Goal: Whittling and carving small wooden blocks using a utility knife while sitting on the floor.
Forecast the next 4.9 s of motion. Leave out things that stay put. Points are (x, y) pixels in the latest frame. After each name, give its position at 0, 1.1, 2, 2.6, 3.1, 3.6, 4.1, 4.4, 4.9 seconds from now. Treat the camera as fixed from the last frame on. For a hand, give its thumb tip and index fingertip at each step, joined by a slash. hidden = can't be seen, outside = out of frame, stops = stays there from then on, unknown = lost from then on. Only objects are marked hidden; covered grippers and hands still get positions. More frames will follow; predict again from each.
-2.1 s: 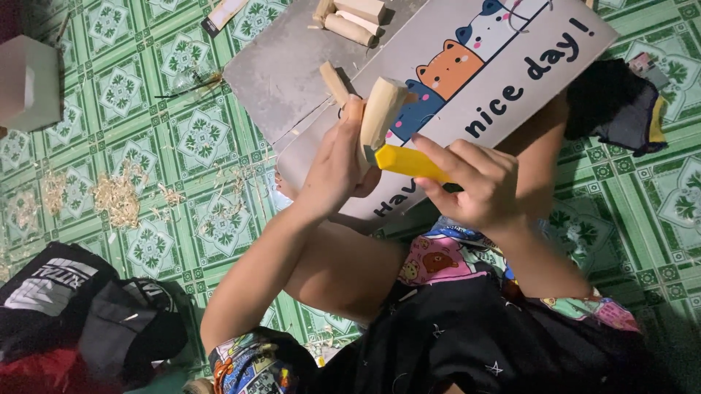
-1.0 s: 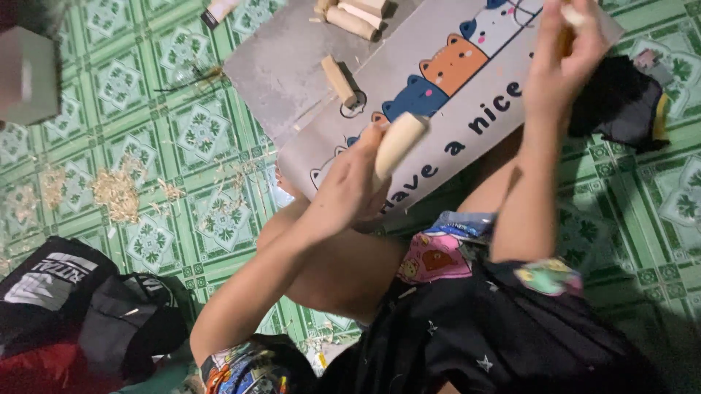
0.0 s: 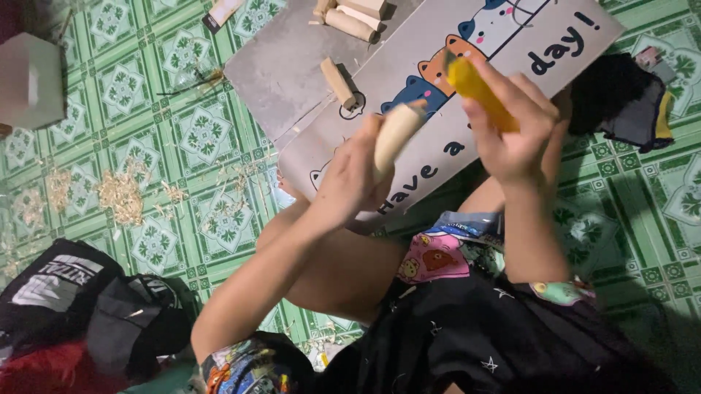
pale wooden block: (392, 139) (389, 125) (387, 116) (386, 136) (390, 131) (382, 125) (405, 122) (454, 144) (398, 124)
yellow utility knife: (482, 95) (421, 160) (423, 136) (454, 150) (440, 140) (539, 73) (461, 130) (539, 111) (550, 316)
left hand: (363, 121)/(398, 147) (367, 91)/(402, 129) (364, 100)/(391, 147) (363, 111)/(396, 150) (366, 120)/(405, 136) (387, 137)/(409, 126) (420, 134)/(419, 83) (428, 147)/(430, 100) (390, 108)/(421, 115)
right hand: (463, 98)/(472, 61) (412, 172)/(410, 139) (425, 154)/(423, 116) (442, 159)/(444, 125) (432, 154)/(434, 118) (542, 96)/(542, 77) (413, 162)/(412, 131) (466, 141)/(477, 107) (472, 360)/(468, 297)

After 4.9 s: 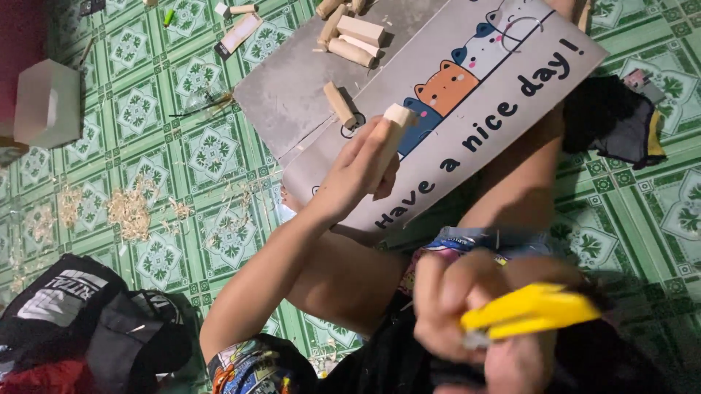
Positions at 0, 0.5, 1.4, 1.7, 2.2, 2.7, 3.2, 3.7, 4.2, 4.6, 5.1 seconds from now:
pale wooden block: (390, 140) (365, 127) (368, 131) (364, 121) (359, 111) (370, 139) (379, 145) (371, 118) (374, 142) (370, 134) (357, 122)
yellow utility knife: (526, 312) (357, 227) (408, 160) (402, 149) (400, 137) (409, 160) (419, 164) (412, 146) (432, 152) (410, 159) (399, 143)
left hand: (382, 125)/(412, 131) (347, 113)/(368, 119) (335, 108)/(379, 136) (329, 107)/(371, 133) (328, 103)/(368, 121) (353, 112)/(374, 153) (358, 119)/(387, 138) (345, 106)/(385, 88) (341, 116)/(385, 137) (338, 119)/(382, 134) (326, 109)/(373, 124)
right hand: (456, 357)/(450, 295) (364, 311)/(332, 234) (396, 175)/(404, 138) (395, 166)/(399, 126) (394, 154)/(394, 112) (402, 171)/(408, 145) (406, 177)/(413, 149) (395, 156)/(407, 124) (418, 155)/(418, 136) (392, 170)/(404, 140) (382, 156)/(390, 124)

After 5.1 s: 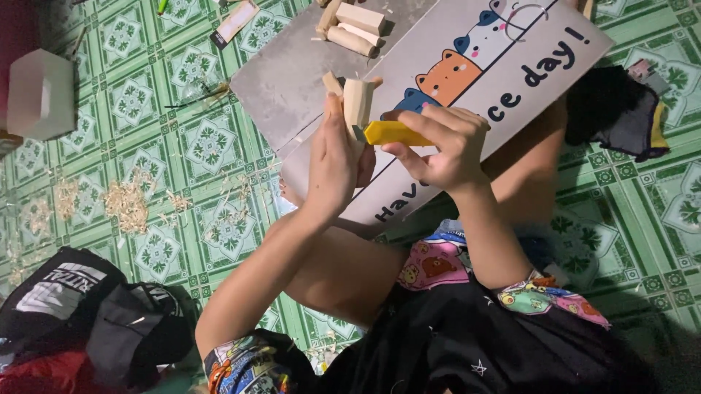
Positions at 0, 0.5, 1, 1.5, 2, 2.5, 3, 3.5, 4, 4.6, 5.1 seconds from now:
pale wooden block: (356, 112) (360, 127) (360, 144) (351, 135) (358, 134) (355, 115) (343, 129) (343, 131) (339, 136) stops
yellow utility knife: (400, 134) (406, 138) (464, 45) (388, 160) (395, 162) (395, 134) (503, 77) (432, 206) (448, 214) (465, 186) (470, 191)
left hand: (323, 99)/(372, 114) (334, 106)/(363, 142) (327, 107)/(373, 130) (322, 102)/(363, 149) (332, 116)/(371, 127) (328, 101)/(363, 117) (321, 113)/(355, 129) (314, 113)/(359, 123) (315, 112)/(346, 141) (316, 114)/(354, 129) (313, 114)/(358, 124)
right hand: (382, 147)/(390, 114) (390, 153)/(404, 120) (451, 70)/(456, 52) (378, 172)/(386, 143) (384, 176)/(390, 144) (383, 150)/(391, 118) (516, 84)/(481, 66) (455, 202)/(397, 196) (539, 292)/(417, 234) (541, 271)/(439, 208) (565, 282)/(457, 202)

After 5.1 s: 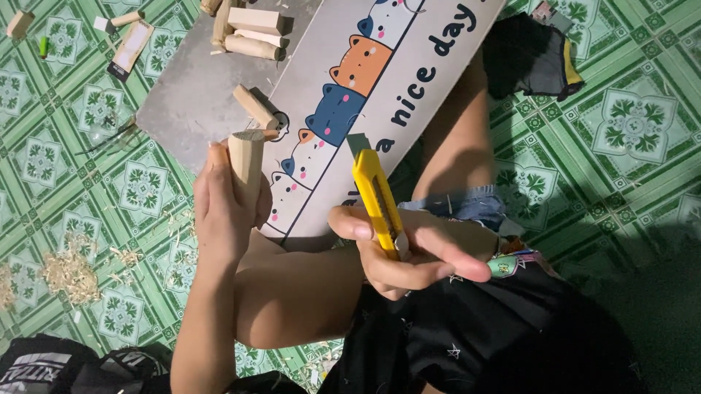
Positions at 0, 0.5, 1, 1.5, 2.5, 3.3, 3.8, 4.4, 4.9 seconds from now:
pale wooden block: (246, 171) (248, 171) (253, 170) (259, 170) (258, 167) (257, 170) (261, 170) (258, 162) (250, 142)
yellow utility knife: (378, 201) (375, 200) (388, 171) (398, 151) (389, 148) (379, 147) (381, 154) (315, 170) (307, 144)
left hand: (210, 154)/(265, 149) (210, 152)/(268, 146) (222, 139)/(275, 149) (235, 145)/(271, 172) (240, 147)/(267, 168) (239, 145)/(265, 167) (235, 138)/(267, 160) (222, 135)/(269, 161) (228, 137)/(265, 157)
right hand: (491, 265)/(359, 222) (470, 263)/(352, 212) (453, 239)/(391, 191) (411, 210)/(402, 201) (375, 200)/(381, 187) (365, 194)/(374, 185) (350, 200)/(354, 192) (309, 190)/(309, 151) (299, 163)/(295, 119)

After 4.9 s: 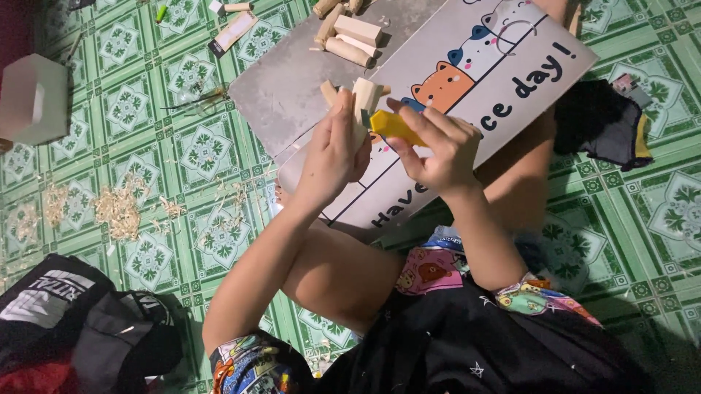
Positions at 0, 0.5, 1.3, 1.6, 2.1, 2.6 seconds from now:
pale wooden block: (360, 109) (353, 99) (336, 112) (349, 118) (358, 125) (359, 107)
yellow utility knife: (399, 128) (393, 108) (457, 67) (401, 143) (389, 151) (394, 131)
left hand: (345, 99)/(367, 127) (332, 90)/(363, 115) (315, 102)/(358, 120) (323, 98)/(361, 118) (330, 100)/(369, 131) (339, 101)/(366, 119)
right hand: (388, 142)/(393, 105) (382, 115)/(384, 77) (460, 76)/(451, 71) (394, 149)/(391, 120) (378, 161)/(383, 134) (384, 137)/(388, 108)

